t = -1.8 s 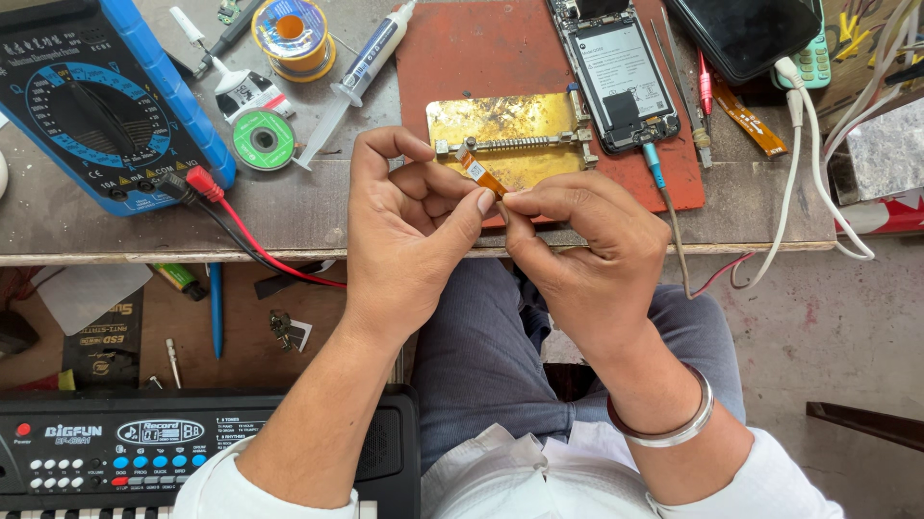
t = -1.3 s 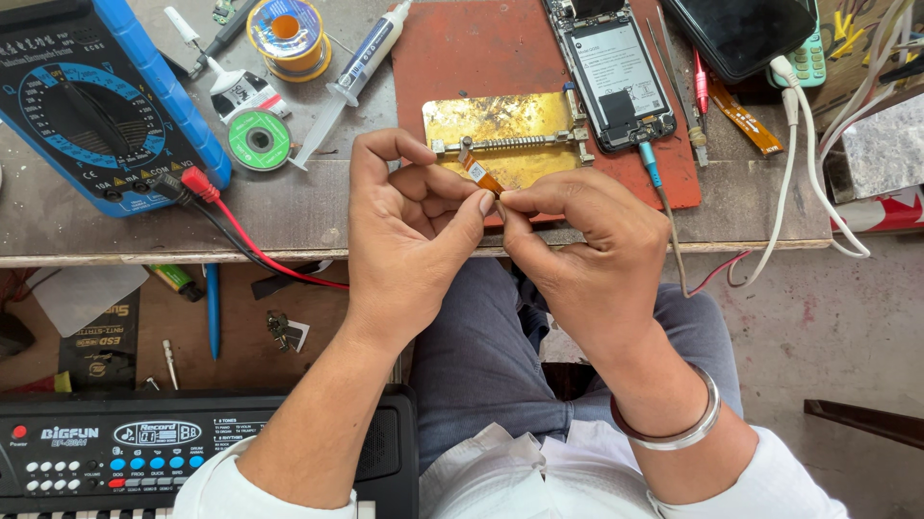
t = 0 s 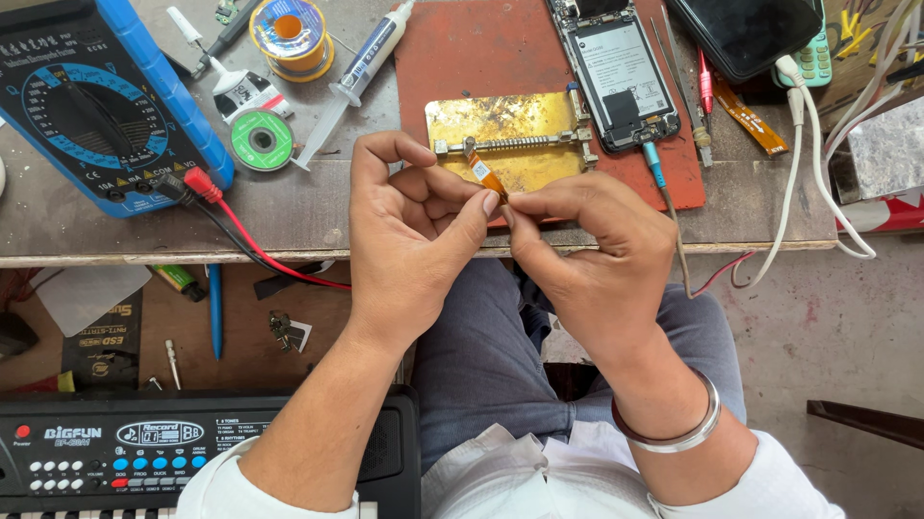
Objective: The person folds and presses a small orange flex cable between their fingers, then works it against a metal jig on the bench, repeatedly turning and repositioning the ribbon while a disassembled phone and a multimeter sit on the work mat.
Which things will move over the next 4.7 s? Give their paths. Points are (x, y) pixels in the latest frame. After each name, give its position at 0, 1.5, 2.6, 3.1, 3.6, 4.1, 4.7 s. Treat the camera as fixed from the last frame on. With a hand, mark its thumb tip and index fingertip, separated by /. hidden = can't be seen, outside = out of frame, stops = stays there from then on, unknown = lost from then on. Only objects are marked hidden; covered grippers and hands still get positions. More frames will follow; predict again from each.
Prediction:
small orange flex cable with white labels: (498, 192) (502, 201) (506, 204) (509, 205) (509, 209) (508, 211) (510, 216)
left hand: (485, 197)/(428, 156) (486, 202)/(439, 163) (493, 202)/(444, 167) stops
right hand: (518, 212)/(523, 196) (521, 216)/(526, 196) (525, 212)/(527, 193) (533, 217)/(533, 197) (532, 219)/(532, 202) (537, 224)/(530, 205) (532, 231)/(526, 211)

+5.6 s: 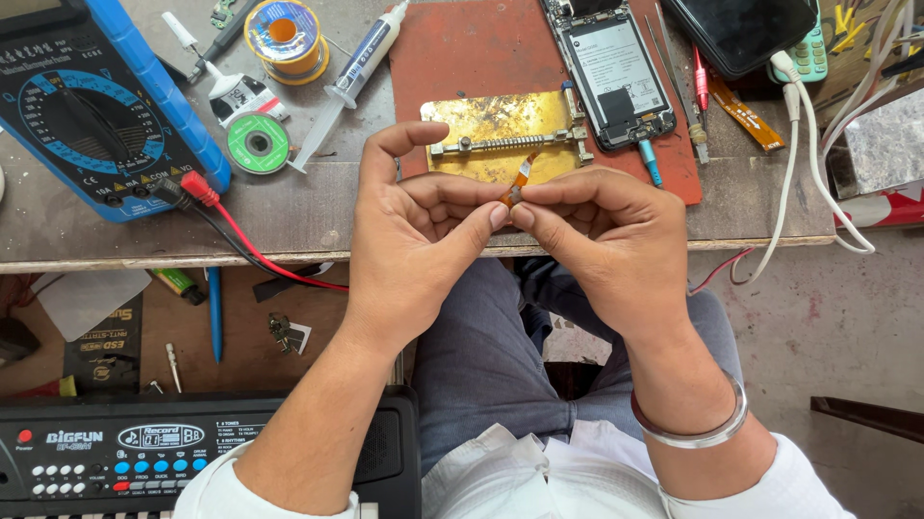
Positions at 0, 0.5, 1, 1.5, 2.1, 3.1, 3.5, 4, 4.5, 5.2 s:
left hand: (496, 209)/(444, 136) (495, 208)/(442, 140) (496, 209)/(437, 140) (493, 207)/(439, 143) (494, 206)/(442, 144) (486, 203)/(433, 151) (488, 205)/(432, 158) (488, 203)/(430, 157) (487, 198)/(426, 154) (491, 204)/(433, 167)
right hand: (526, 214)/(531, 193) (525, 219)/(528, 195) (526, 219)/(525, 200) (524, 221)/(524, 199) (522, 218)/(525, 195) (525, 212)/(521, 193) (532, 211)/(525, 192) (529, 210)/(525, 187) (537, 201)/(546, 169) (531, 219)/(515, 217)

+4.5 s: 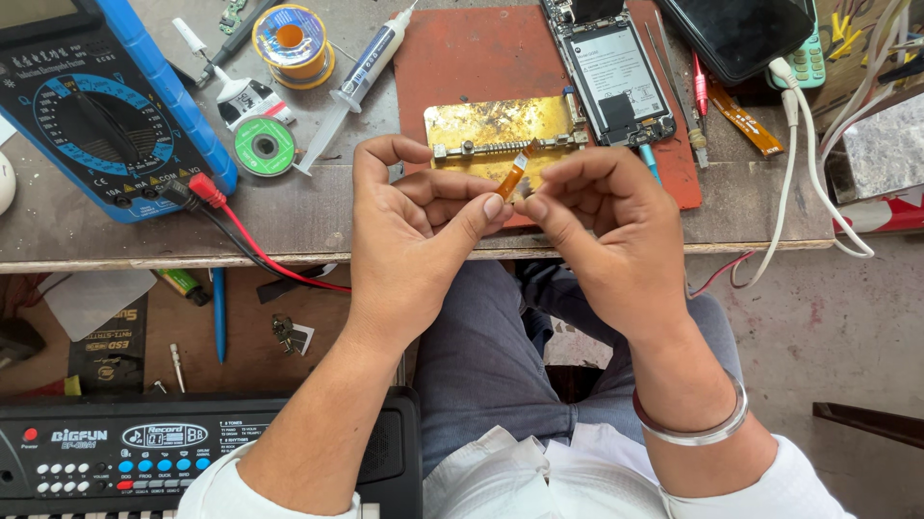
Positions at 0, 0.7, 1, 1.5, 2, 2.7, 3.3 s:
small orange flex cable with white labels: (504, 193) (509, 198) (516, 203) (533, 211) (534, 217) (497, 197) (507, 201)
left hand: (489, 201)/(429, 158) (493, 207)/(436, 170) (497, 214)/(449, 185) (499, 213)/(466, 203) (520, 236)/(469, 205) (482, 202)/(423, 158) (490, 207)/(483, 164)
right hand: (538, 203)/(547, 172) (533, 221)/(516, 220) (539, 214)/(520, 211) (544, 217)/(533, 212) (544, 219)/(543, 220) (533, 213)/(543, 208) (557, 206)/(553, 184)

